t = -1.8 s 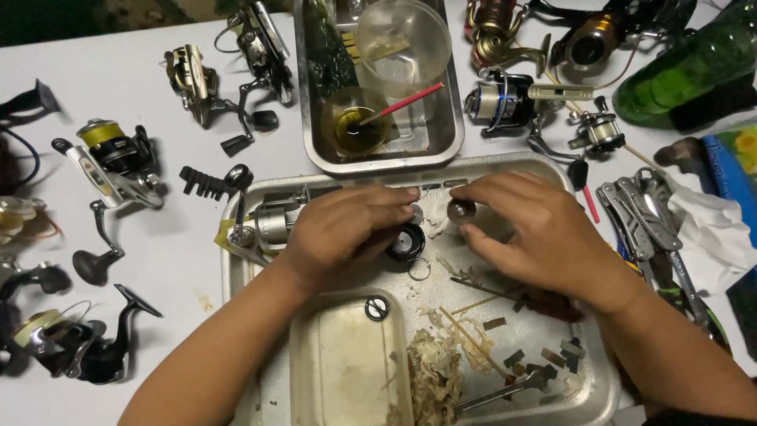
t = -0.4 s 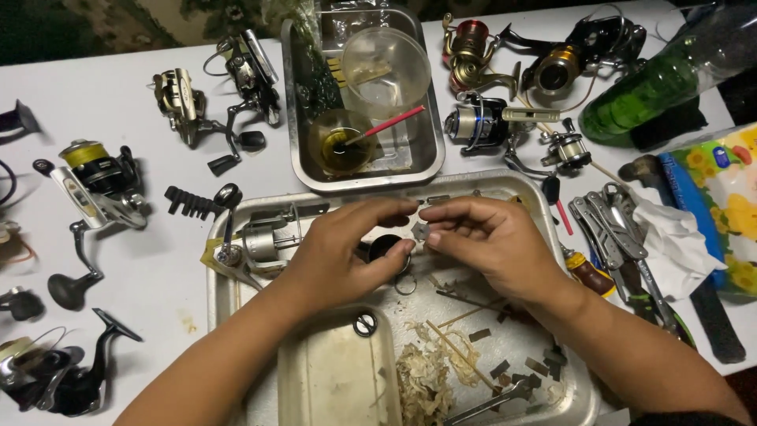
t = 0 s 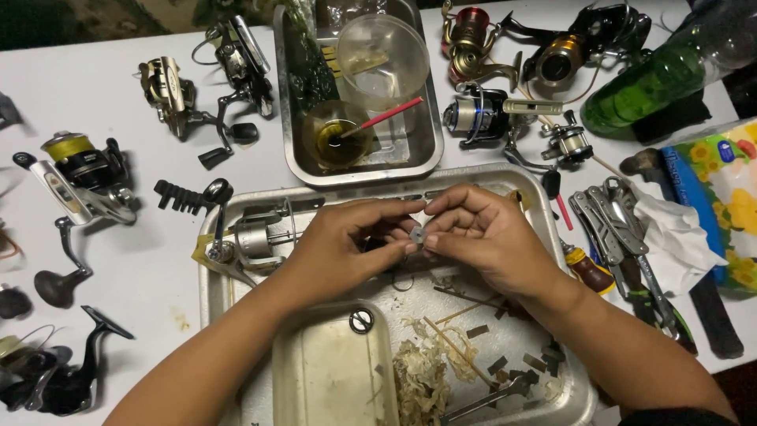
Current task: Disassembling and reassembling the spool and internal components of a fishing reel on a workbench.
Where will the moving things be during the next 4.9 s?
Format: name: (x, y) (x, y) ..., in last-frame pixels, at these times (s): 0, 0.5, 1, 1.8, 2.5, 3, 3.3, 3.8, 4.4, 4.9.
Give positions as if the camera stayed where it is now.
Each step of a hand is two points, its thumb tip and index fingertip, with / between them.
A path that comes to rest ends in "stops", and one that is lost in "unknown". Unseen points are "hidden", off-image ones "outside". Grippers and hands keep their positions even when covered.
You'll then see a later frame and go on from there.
brown round ratchet hub: hidden hidden hidden hidden (459, 224) (453, 220) (463, 218) (470, 231) (454, 235) (443, 231)
small silver washer: (418, 235) (419, 238) (419, 232) (419, 230) (487, 206) (500, 200) (499, 201) (482, 215) (471, 240) (462, 240)
left hand: (412, 249)/(419, 204) (412, 249)/(417, 225) (410, 243)/(417, 221) (407, 241)/(416, 217) (428, 236)/(438, 210) (438, 231)/(450, 211) (453, 235)/(460, 209) (466, 251)/(473, 216) (450, 259)/(457, 219) (437, 250)/(450, 210)
right hand: (428, 244)/(425, 208) (434, 235)/(427, 196) (436, 234)/(429, 192) (432, 237)/(430, 192) (499, 209)/(488, 187) (511, 205)/(500, 187) (509, 213)/(498, 187) (490, 228)/(485, 203) (473, 247)/(464, 220) (465, 246)/(467, 243)

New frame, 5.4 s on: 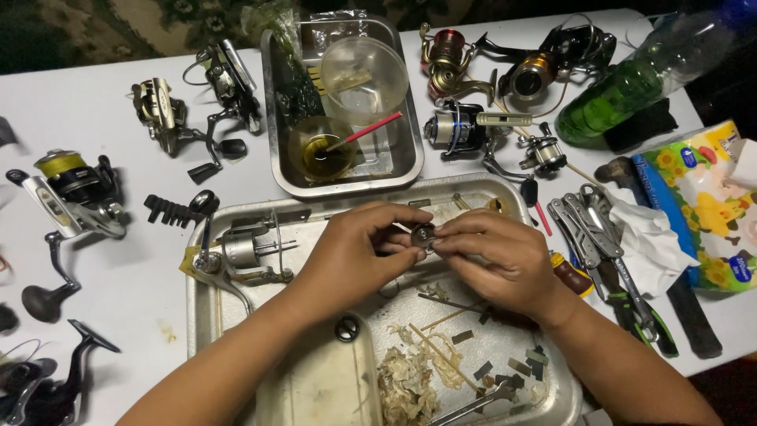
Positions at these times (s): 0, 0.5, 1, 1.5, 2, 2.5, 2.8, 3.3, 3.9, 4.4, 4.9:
brown round ratchet hub: (422, 235) (425, 240) (432, 245) (430, 243) (430, 248) (427, 243) (425, 240) (413, 228) (408, 226) (413, 228) (407, 239)
small silver washer: (434, 247) (433, 251) (439, 262) (436, 255) hidden hidden hidden hidden hidden hidden (407, 238)
left hand: (419, 254)/(428, 215) (420, 256)/(429, 224) (427, 258)/(435, 231) (423, 256)/(432, 227) (426, 259)/(435, 230) (424, 266)/(429, 230) (416, 262)/(422, 224) (407, 242)/(415, 210) (402, 239)/(410, 202) (401, 246)/(409, 210) (400, 244)/(405, 223)
right hand: (441, 253)/(439, 251) (440, 261)/(436, 263) (456, 286)/(445, 279) (444, 272)/(441, 266) (440, 256)/(439, 255) (443, 250)/(441, 246) (437, 242)/(435, 229) (423, 230)/(420, 217) (417, 221)/(414, 215) (420, 229)/(420, 209) (424, 230)/(416, 227)

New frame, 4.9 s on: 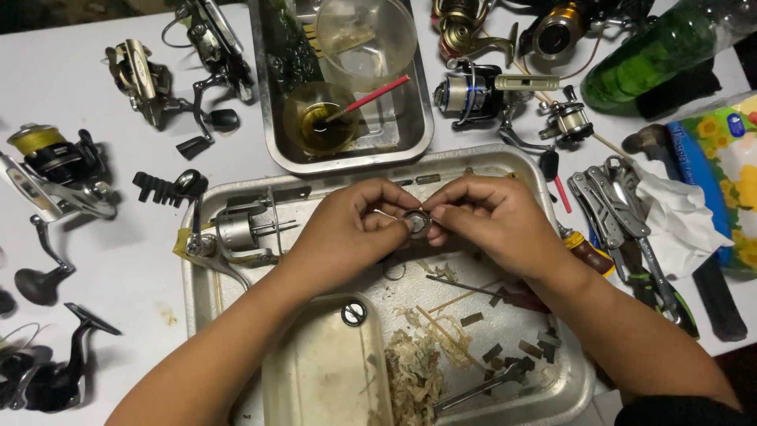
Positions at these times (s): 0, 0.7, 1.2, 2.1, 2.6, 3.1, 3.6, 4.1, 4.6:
brown round ratchet hub: (416, 222) (408, 231) (409, 243) (410, 229) (412, 216) (415, 209) (414, 201) (408, 207) (269, 174)
left hand: (408, 229)/(414, 204) (404, 237)/(408, 204) (396, 247)/(407, 207) (394, 223)/(399, 189) (407, 243)/(410, 195) (414, 230)/(407, 216) (404, 221)/(403, 201) (396, 205)/(403, 210) (246, 188)/(259, 182)
right hand: (435, 213)/(426, 209) (424, 227)/(415, 217) (425, 232)/(420, 210) (419, 252)/(407, 210) (426, 239)/(419, 199) (429, 230)/(421, 183) (422, 219)/(423, 186) (423, 217)/(427, 189) (411, 230)/(404, 214)

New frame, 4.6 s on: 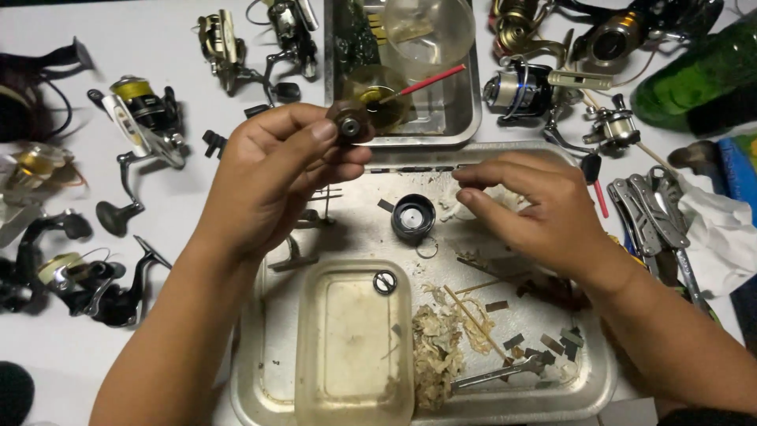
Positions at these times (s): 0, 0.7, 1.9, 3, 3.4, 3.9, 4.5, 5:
brown round ratchet hub: (349, 123) (198, 216) (162, 209) (450, 152) (451, 164) (455, 174) (455, 173) (463, 187)
silver spinning reel body without spool: (291, 204) (291, 204) (273, 213) (560, 200) (536, 219) (525, 216) stops
left hand: (330, 131)/(338, 131) (181, 234)/(201, 220) (146, 226)/(162, 216) (446, 168)/(443, 148) (444, 185)/(442, 165) (451, 196)/(452, 173) (451, 198)/(452, 171) (457, 209)/(463, 192)
right hand: (462, 195)/(456, 181) (291, 173)/(296, 172) (264, 200)/(262, 204) (529, 221)/(583, 155) (516, 243)/(565, 189) (497, 250)/(552, 208) (504, 247)/(547, 182) (548, 219)/(517, 187)

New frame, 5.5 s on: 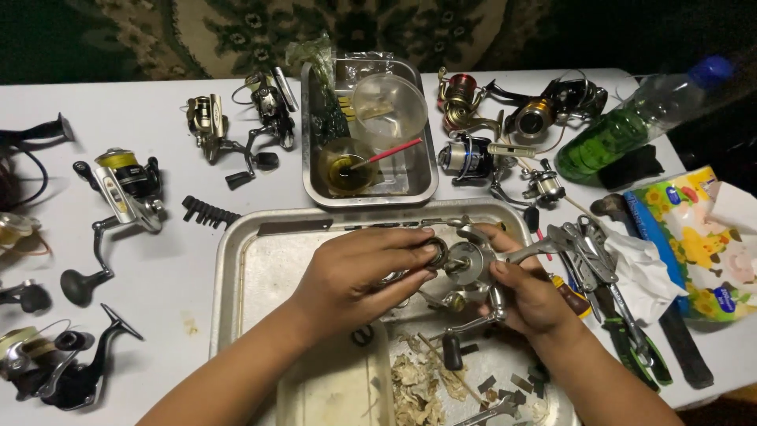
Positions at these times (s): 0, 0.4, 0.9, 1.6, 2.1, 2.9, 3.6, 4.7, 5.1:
brown round ratchet hub: (435, 252) (437, 260) (433, 254) (431, 248) (430, 251) (434, 255) (435, 261) (425, 268) (429, 265)
left hand: (427, 271)/(430, 261) (432, 276)/(437, 267) (429, 279)/(430, 255) (425, 276)/(427, 255) (425, 278)/(428, 253) (434, 287)/(434, 250) (434, 285)/(435, 254) (419, 276)/(426, 267) (420, 274)/(430, 263)
right hand: (498, 265)/(468, 239) (496, 262)/(460, 238) (497, 283)/(486, 235) (495, 275)/(495, 235) (495, 282)/(493, 236) (483, 295)/(504, 246) (493, 283)/(483, 237) (483, 288)/(476, 242) (477, 297)/(487, 249)

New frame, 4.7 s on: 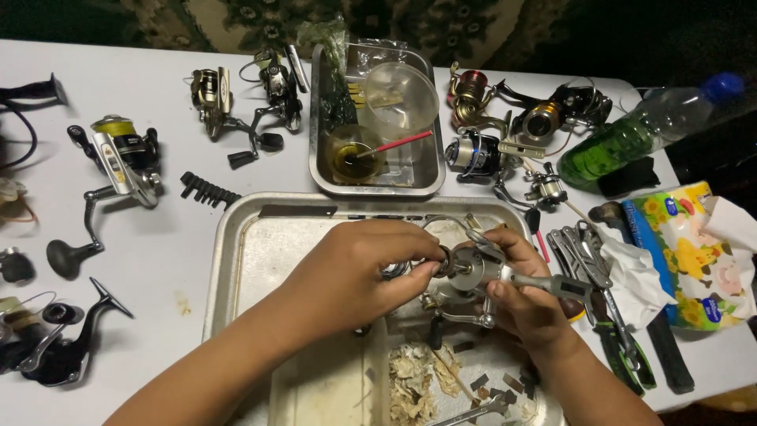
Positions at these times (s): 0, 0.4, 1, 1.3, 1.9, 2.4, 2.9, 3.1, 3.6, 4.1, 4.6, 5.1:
brown round ratchet hub: (441, 262) (444, 258) (448, 261) (445, 262) (449, 260) (449, 284) (450, 275) (450, 275) (451, 278) (448, 289) (448, 294) (455, 299)
silver spinning reel body without spool: (478, 270) (484, 275) (490, 284) (492, 284) (482, 267) (480, 282) (481, 277) (482, 278) (481, 279) (477, 289) (479, 293) (481, 295)
left hand: (435, 269)/(442, 261) (435, 267)/(445, 256) (442, 265)/(447, 256) (438, 268)/(445, 257) (453, 293)/(459, 232) (452, 305)/(470, 266) (450, 299)/(469, 256) (449, 298)/(470, 257) (434, 279)/(468, 263) (438, 284)/(461, 273) (437, 290)/(470, 277) (440, 297)/(473, 288)
right hand: (490, 286)/(485, 240) (483, 295)/(495, 247) (467, 310)/(496, 256) (465, 310)/(493, 258) (493, 284)/(497, 242) (492, 294)/(473, 254) (498, 288)/(480, 245) (496, 288)/(479, 246) (496, 291)/(478, 249) (491, 298)/(474, 258) (494, 299)/(471, 259) (501, 297)/(468, 255)

